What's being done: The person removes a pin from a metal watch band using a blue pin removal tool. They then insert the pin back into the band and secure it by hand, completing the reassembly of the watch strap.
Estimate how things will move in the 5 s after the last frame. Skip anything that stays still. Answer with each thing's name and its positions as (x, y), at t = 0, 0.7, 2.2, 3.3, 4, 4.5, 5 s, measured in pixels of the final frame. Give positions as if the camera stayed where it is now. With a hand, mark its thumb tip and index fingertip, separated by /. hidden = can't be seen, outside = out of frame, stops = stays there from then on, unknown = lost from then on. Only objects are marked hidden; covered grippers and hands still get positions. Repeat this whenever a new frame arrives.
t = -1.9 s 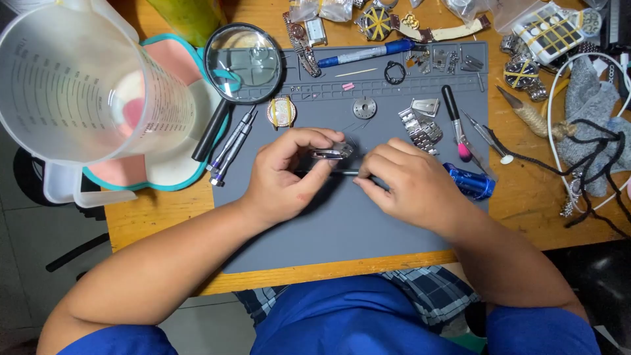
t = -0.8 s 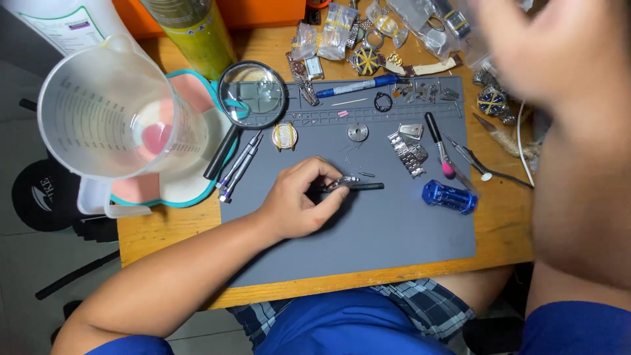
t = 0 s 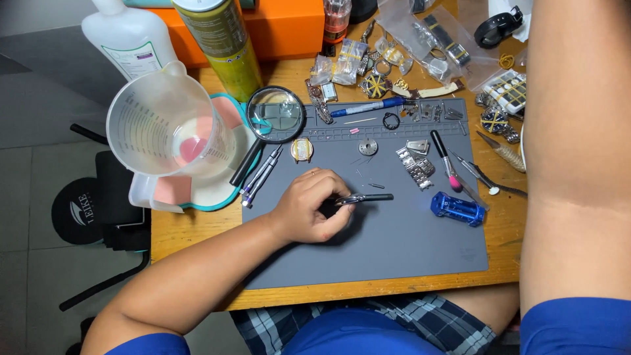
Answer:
silver watch case with dark dial: (343, 201) (347, 194) hidden (348, 139) (355, 143) (355, 159) (358, 185)
silver watch clasp: (418, 146) (418, 146) (418, 146) (418, 146) (421, 141) (410, 153) (401, 168)
thin black screwdriver-like tool: (367, 197) (367, 197) (367, 197) (464, 153) hidden hidden (457, 145)
left hand: (351, 204)/(347, 200) (347, 201)/(337, 192) (351, 135)/(363, 157) (349, 140)/(349, 128) (355, 145)/(362, 131) (365, 163)/(366, 158) (373, 190)/(370, 191)

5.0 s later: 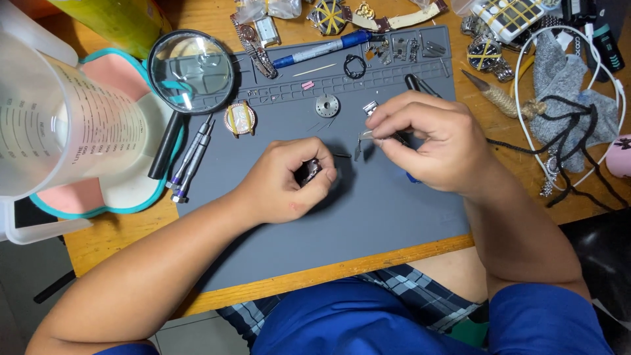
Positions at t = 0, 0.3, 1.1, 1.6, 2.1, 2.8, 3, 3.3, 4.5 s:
silver watch case with dark dial: (311, 171) (312, 172) (309, 165) (322, 179) (318, 174) (312, 167) (306, 166) (311, 163) (330, 155)
long steel link watch band: (373, 110) (373, 110) (373, 110) (373, 110) (373, 110) (373, 110) (373, 110) (373, 110) (379, 162)
silver watch clasp: (365, 141) (362, 152) (345, 152) (349, 164) (349, 163) (334, 156) (341, 153) (354, 201) (343, 189)
left hand: (330, 174)/(326, 177) (342, 175)/(348, 142) (338, 159)/(343, 159) (344, 174)/(345, 163) (332, 173)/(341, 163) (336, 163)/(341, 157) (334, 162)/(334, 164) (340, 205)/(333, 201) (331, 160)/(336, 136)
right hand: (375, 136)/(375, 135) (368, 153)/(374, 151) (346, 172)/(341, 137) (359, 155)/(357, 147) (355, 156)/(349, 151) (347, 145)/(343, 150) (352, 143)/(346, 132) (397, 113)/(397, 103) (372, 152)/(361, 149)

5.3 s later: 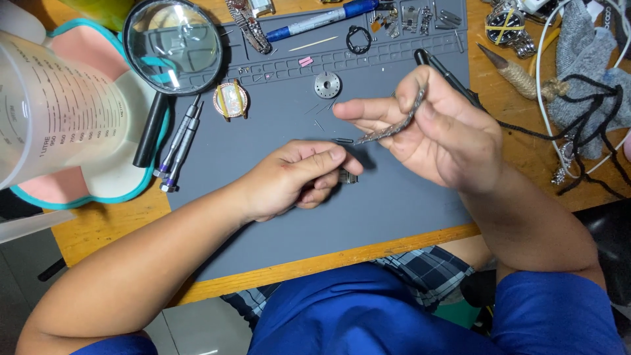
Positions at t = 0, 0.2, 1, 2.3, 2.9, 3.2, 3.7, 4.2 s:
silver watch case with dark dial: hidden hidden (312, 155) (333, 152) (330, 154) (327, 159) (334, 194) hidden
long steel link watch band: (399, 124) (369, 168) (349, 147) (382, 134) (380, 135) (377, 138) (359, 167) (365, 183)
left hand: (340, 155)/(360, 171) (341, 158)/(348, 175) (331, 178)/(331, 124) (338, 162)/(349, 142) (340, 163)/(347, 144) (346, 170)/(346, 160) (348, 196)/(347, 190) (345, 203)/(340, 201)
right hand: (416, 111)/(406, 115) (383, 154)/(380, 160) (352, 152)/(359, 143) (365, 152)/(357, 142) (360, 155)/(356, 141) (358, 159)/(359, 141) (366, 172)/(356, 146) (338, 109)/(341, 106)

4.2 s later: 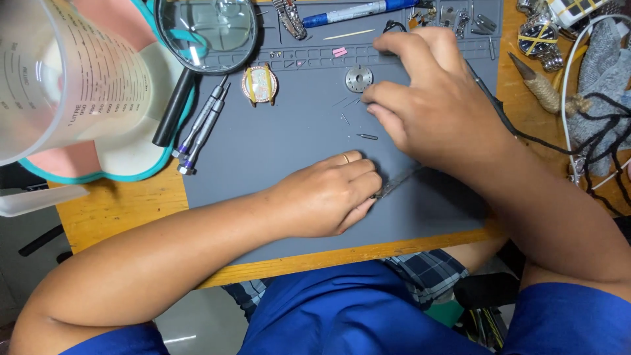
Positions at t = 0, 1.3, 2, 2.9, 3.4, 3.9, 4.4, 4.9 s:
silver watch case with dark dial: hidden hidden hidden (361, 167) (356, 162) (350, 160) stops
long steel link watch band: (398, 181) (396, 182) (392, 181) (386, 150) (391, 124) (384, 125) stops
tiny metal band pin: hidden hidden hidden (396, 140) (375, 155) (369, 154) stops
left hand: (373, 200)/(367, 197) (366, 199)/(360, 193) (362, 197)/(362, 192) (370, 168)/(371, 164) (369, 165)/(367, 158) (365, 166)/(362, 156) stops
right hand: (375, 103)/(380, 100) (351, 101)/(346, 89) (355, 112)/(351, 92) (392, 151)/(388, 127) (380, 145)/(383, 146) (377, 144)/(377, 146) (375, 148)/(376, 149) (371, 147)/(377, 148)

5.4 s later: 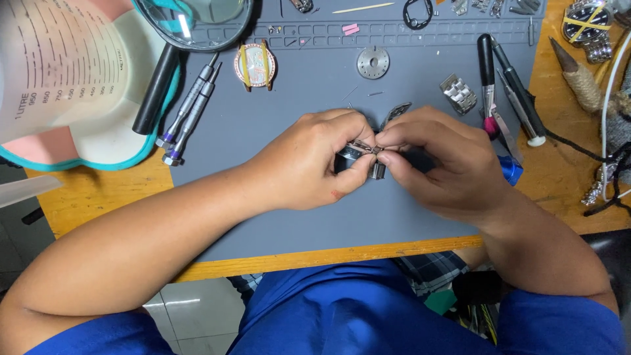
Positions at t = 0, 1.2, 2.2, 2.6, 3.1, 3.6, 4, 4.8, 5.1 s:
silver watch case with dark dial: (353, 154) (351, 146) (354, 151) (374, 173) (372, 174) (371, 176) (362, 169) (365, 151) (359, 154)
long steel link watch band: (393, 118) (391, 117) (391, 117) (392, 139) (387, 149) (391, 159) (398, 146) (392, 145) (390, 131)
tiny metal band pin: (378, 150) hidden hidden (417, 112) hidden hidden hidden hidden hidden
left hand: (374, 159)/(370, 150) (373, 153)/(368, 152) (374, 160)/(370, 153) (380, 176)/(365, 173) (375, 178)/(361, 174) (371, 182)/(363, 178) (372, 172)/(365, 166) (384, 153)/(376, 149) (375, 159)/(368, 155)
right hand: (383, 151)/(382, 135) (372, 161)/(379, 135) (383, 153)/(385, 139) (426, 108)/(419, 105) (374, 86)/(394, 92) (376, 101)/(386, 98) (406, 76)/(413, 89) (407, 134)/(406, 138) (386, 139)/(388, 133)

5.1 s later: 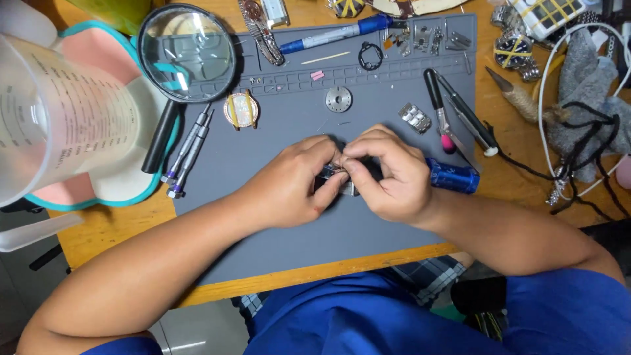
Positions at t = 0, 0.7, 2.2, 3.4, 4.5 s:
silver watch case with dark dial: (330, 172) (329, 152) (318, 156) (312, 152) (319, 154)
long steel link watch band: (353, 151) (347, 124) (336, 139) (338, 137) (343, 148)
left hand: (344, 175)/(338, 172) (340, 149)/(334, 155) (333, 154)/(331, 154) stops
right hand: (347, 157)/(348, 152) (348, 138)/(345, 139) (345, 147)/(331, 144) (334, 160)/(333, 144) (336, 160)/(348, 140)

